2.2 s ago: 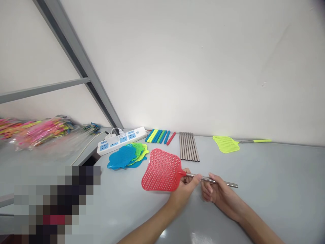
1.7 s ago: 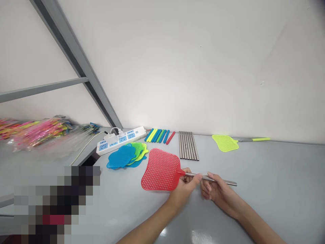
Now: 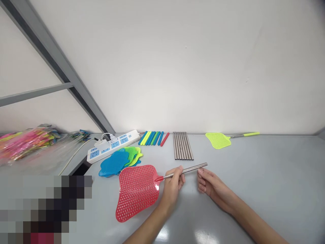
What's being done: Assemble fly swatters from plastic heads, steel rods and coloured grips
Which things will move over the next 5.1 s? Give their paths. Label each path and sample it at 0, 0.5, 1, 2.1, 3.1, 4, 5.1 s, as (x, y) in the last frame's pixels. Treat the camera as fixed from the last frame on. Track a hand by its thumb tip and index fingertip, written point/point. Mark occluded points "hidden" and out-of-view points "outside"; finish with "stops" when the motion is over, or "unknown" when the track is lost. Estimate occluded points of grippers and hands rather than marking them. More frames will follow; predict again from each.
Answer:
red fly swatter with steel rod: (138, 190) (129, 200) (121, 205) (130, 194) (142, 184) (148, 181) (148, 180)
red handle grip: (165, 140) (165, 140) (164, 140) (212, 149) (212, 155) (207, 167) (205, 168)
left hand: (181, 166)/(183, 183) (173, 162)/(177, 179) (160, 162)/(166, 177) (170, 162)/(174, 176) (178, 161)/(183, 174) (187, 165)/(193, 181) (188, 165)/(191, 180)
right hand: (201, 170)/(204, 179) (182, 151)/(178, 149) (164, 135)/(162, 138) (220, 147)/(222, 151) (219, 151)/(214, 151) (209, 159)/(215, 168) (206, 160)/(210, 169)

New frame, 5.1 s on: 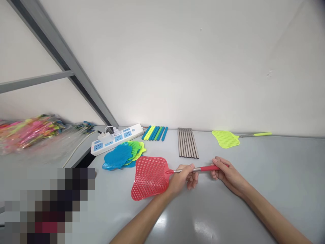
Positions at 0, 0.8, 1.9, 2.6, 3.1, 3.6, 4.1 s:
red fly swatter with steel rod: (151, 177) (149, 177) (157, 175) (156, 184) (156, 181) (158, 175) (157, 169)
red handle grip: (212, 168) (212, 172) (217, 170) (219, 174) (220, 174) (221, 171) (221, 170)
left hand: (194, 164)/(196, 180) (193, 167)/(188, 179) (184, 159)/(189, 177) (191, 168)/(190, 186) (190, 166)/(187, 185) (190, 163)/(189, 181) (190, 164)/(187, 175)
right hand: (213, 160)/(218, 169) (211, 163)/(215, 174) (217, 161)/(219, 171) (218, 166)/(218, 186) (219, 165)/(213, 181) (220, 164)/(216, 178) (223, 162)/(216, 166)

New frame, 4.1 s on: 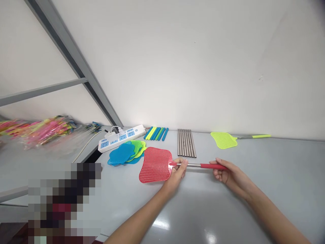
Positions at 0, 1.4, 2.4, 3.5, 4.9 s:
red fly swatter with steel rod: (156, 165) (170, 135) (172, 129) (175, 134) (172, 143)
red handle grip: (215, 167) (203, 185) (204, 183) (206, 186) (227, 191)
left hand: (186, 160)/(183, 171) (186, 141)/(186, 156) (174, 139)/(187, 145) (178, 146)/(186, 154) (181, 150)/(192, 150)
right hand: (217, 159)/(210, 164) (200, 176)/(203, 190) (202, 176)/(196, 180) (200, 173)/(196, 184) (209, 173)/(201, 167)

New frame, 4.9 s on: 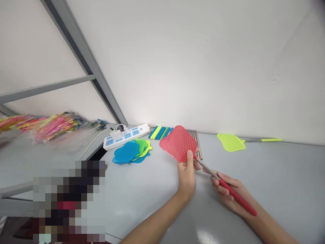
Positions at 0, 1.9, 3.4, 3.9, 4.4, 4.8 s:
red fly swatter with steel rod: (179, 144) (181, 166) (182, 162) (179, 161) stops
red handle grip: (237, 197) (246, 177) (259, 178) (258, 178) (262, 178) (263, 180)
left hand: (190, 151)/(200, 151) (201, 162)/(204, 172) (202, 161)/(201, 174) unknown
right hand: (217, 176)/(208, 169) (206, 165)/(210, 172) (212, 163)/(222, 174) (213, 162)/(223, 173) (215, 162)/(225, 173) (213, 163)/(220, 172)

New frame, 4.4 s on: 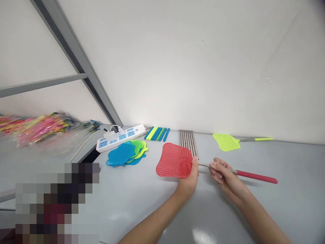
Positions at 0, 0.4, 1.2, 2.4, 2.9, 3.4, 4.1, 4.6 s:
red fly swatter with steel rod: (175, 161) (174, 163) (169, 168) (169, 162) (163, 158) (161, 156) (157, 162) (154, 166)
red handle grip: (257, 177) (258, 179) (250, 181) (258, 179) (262, 176) (263, 176) (258, 175) (254, 179)
left hand: (197, 157)/(194, 170) (192, 157)/(195, 168) (204, 165)/(207, 181) (196, 158)/(196, 175) (190, 153)/(189, 169) (187, 151)/(185, 167) (197, 159)/(195, 174) (204, 164)/(200, 180)
right hand: (212, 162)/(221, 173) (209, 163)/(217, 172) (206, 167)/(213, 177) (211, 163)/(221, 174) (215, 161)/(226, 172) (216, 161)/(228, 172) (213, 163)/(222, 173) (207, 167)/(216, 178)

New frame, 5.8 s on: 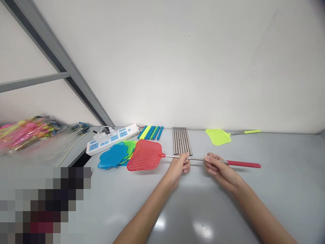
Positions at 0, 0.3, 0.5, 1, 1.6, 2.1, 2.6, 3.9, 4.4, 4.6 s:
red fly swatter with steel rod: (146, 156) (146, 155) (146, 156) (147, 156) (132, 152) (117, 168) (116, 166) (111, 168) (108, 162) (106, 159)
red handle grip: (244, 164) (244, 164) (243, 164) (245, 163) (252, 159) (246, 161) (243, 165) (239, 171) (242, 168) (244, 167)
left hand: (189, 153)/(184, 164) (188, 151)/(183, 163) (188, 152)/(182, 163) (186, 152)/(178, 162) (177, 147)/(172, 160) (187, 155)/(185, 172) (188, 156)/(183, 171) (197, 162)/(195, 178) (196, 160)/(188, 169) (192, 159)/(183, 167)
right hand: (207, 157)/(216, 165) (206, 158)/(215, 165) (207, 158)/(217, 166) (209, 157)/(218, 165) (216, 153)/(224, 160) (208, 159)/(217, 166) (206, 160)/(214, 169) (201, 162)/(205, 175) (203, 160)/(214, 170) (205, 159)/(216, 168)

